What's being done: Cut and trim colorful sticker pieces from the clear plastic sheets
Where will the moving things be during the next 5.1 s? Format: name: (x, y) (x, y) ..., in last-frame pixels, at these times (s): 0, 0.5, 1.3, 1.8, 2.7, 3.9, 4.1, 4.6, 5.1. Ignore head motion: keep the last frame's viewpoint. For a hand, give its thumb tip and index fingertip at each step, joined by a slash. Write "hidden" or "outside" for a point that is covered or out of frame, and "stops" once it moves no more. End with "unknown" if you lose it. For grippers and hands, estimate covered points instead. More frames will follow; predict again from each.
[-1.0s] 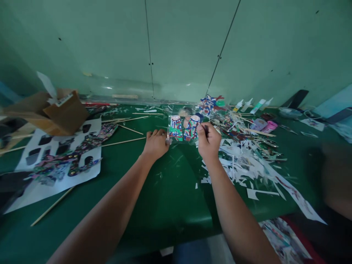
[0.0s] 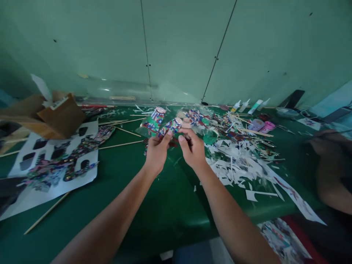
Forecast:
clear plastic sheet with colorful stickers: (173, 122) (173, 118) (177, 121) (182, 125) stops
left hand: (173, 132)/(174, 134) (169, 130)/(171, 134) (175, 132)/(171, 146) (181, 136)/(174, 147) (178, 136)/(172, 147) (180, 135)/(179, 144) (181, 134)/(178, 144) (180, 135)/(175, 145) (179, 134)/(172, 143)
right hand: (181, 135)/(179, 133) (182, 135)/(180, 122) (183, 135)/(177, 132) (187, 134)/(183, 132) (185, 134)/(181, 131) (188, 134)/(184, 129) (188, 133)/(183, 131) (186, 133)/(182, 133) (183, 133)/(180, 135)

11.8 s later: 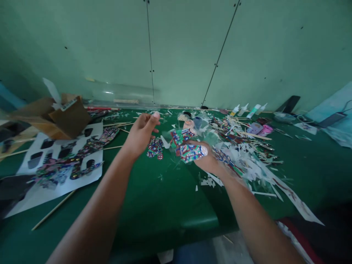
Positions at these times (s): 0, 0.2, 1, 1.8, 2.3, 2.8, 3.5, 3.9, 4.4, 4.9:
clear plastic sheet with colorful stickers: hidden (197, 157) (192, 153) (199, 142) (200, 143) (196, 135) (170, 107) (163, 142) (164, 146) (164, 146)
small dark scissors with pink handles: hidden hidden hidden hidden hidden hidden hidden hidden (192, 151) (181, 144)
white-backed sticker piece: hidden hidden hidden hidden hidden hidden (186, 166) (191, 171) (192, 170) (177, 162)
left hand: (160, 114)/(163, 124) (183, 143)/(180, 149) (182, 154)/(174, 167) (183, 151)/(176, 161) (185, 154)/(178, 164) (182, 149)/(176, 158) (159, 121)/(158, 125) (154, 145)/(152, 146) (132, 138)/(134, 131) (159, 138)/(162, 138)

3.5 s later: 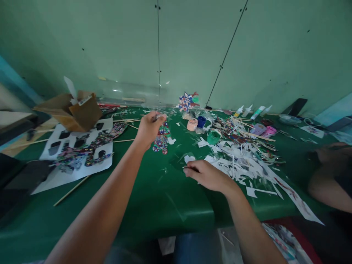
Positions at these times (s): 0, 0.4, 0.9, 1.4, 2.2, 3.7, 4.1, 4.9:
clear plastic sheet with colorful stickers: (176, 105) (167, 138) (167, 143) stops
small dark scissors with pink handles: hidden hidden (196, 146) (186, 140) hidden (193, 165) stops
white-backed sticker piece: (189, 159) (193, 165) (195, 163) (181, 156) (180, 164) stops
black smartphone: (29, 178) (29, 178) (29, 178) (29, 178) (9, 197) (20, 196) stops
left hand: (166, 116)/(164, 120) (160, 140)/(158, 141) (140, 132)/(141, 127) (165, 132)/(167, 133) (13, 209)/outside (20, 209)/outside (16, 206)/outside (17, 209)/outside
right hand: (185, 168)/(191, 176) (185, 160)/(189, 154) (188, 154)/(193, 152) (178, 145)/(182, 146) (182, 156)/(182, 149) outside/(33, 202) (68, 149)/(84, 156) (95, 160)/(105, 165)

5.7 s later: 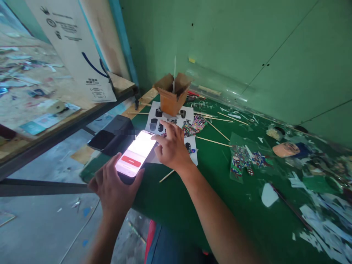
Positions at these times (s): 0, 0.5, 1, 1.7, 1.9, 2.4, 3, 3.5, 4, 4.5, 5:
small dark scissors with pink handles: (290, 207) (290, 207) (290, 207) (290, 207) (290, 207) (289, 196) (309, 193) (295, 193) (344, 215) (309, 219) outside
white-backed sticker piece: (269, 195) (269, 195) (269, 195) (269, 195) (269, 195) (279, 194) (279, 194) (281, 201) (283, 209) (287, 211) (315, 210)
left hand: (140, 167)/(120, 153) (140, 167)/(121, 154) (139, 169)/(124, 155) (140, 172)/(136, 164) (229, 176)/(230, 172) (271, 193)/(262, 182) (271, 195)/(267, 186) (280, 210)/(268, 189) (294, 206)/(274, 193) (301, 221)/(282, 204) (283, 209)/(279, 185)
right hand: (160, 144)/(152, 138) (158, 147)/(151, 142) (153, 153)/(144, 155) (317, 190)/(290, 185) (344, 207)/(328, 196) (280, 193)/(283, 195) (295, 189)/(299, 189) (272, 193)/(275, 191) (328, 205)/(296, 185) (289, 204)/(281, 194) (351, 224)/(320, 213)

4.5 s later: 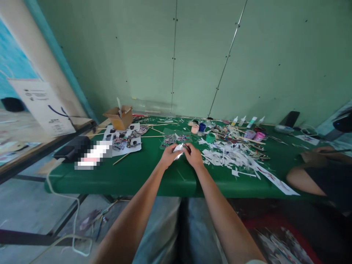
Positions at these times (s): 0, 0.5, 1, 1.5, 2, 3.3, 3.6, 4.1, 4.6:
small dark scissors with pink handles: (188, 149) (203, 147) (194, 150) (192, 150) (184, 150) (185, 147) (186, 149) (184, 151) (184, 152)
white-backed sticker piece: (179, 150) (189, 144) (180, 147) (178, 149) (170, 144) stops
left hand: (183, 150)/(180, 149) (183, 152)/(180, 142) (183, 148)/(183, 153) (185, 151)/(183, 154) (177, 145)/(177, 150) (177, 148)/(176, 153) (177, 149)/(174, 154) (177, 146)/(177, 153) (177, 146)/(175, 153)
right hand: (183, 148)/(184, 147) (199, 143)/(197, 147) (189, 146)/(188, 151) (187, 147)/(189, 153) (182, 150)/(181, 151) (183, 148)/(183, 149) (183, 148)/(183, 150) (181, 150)/(181, 152) (180, 151)/(180, 153)

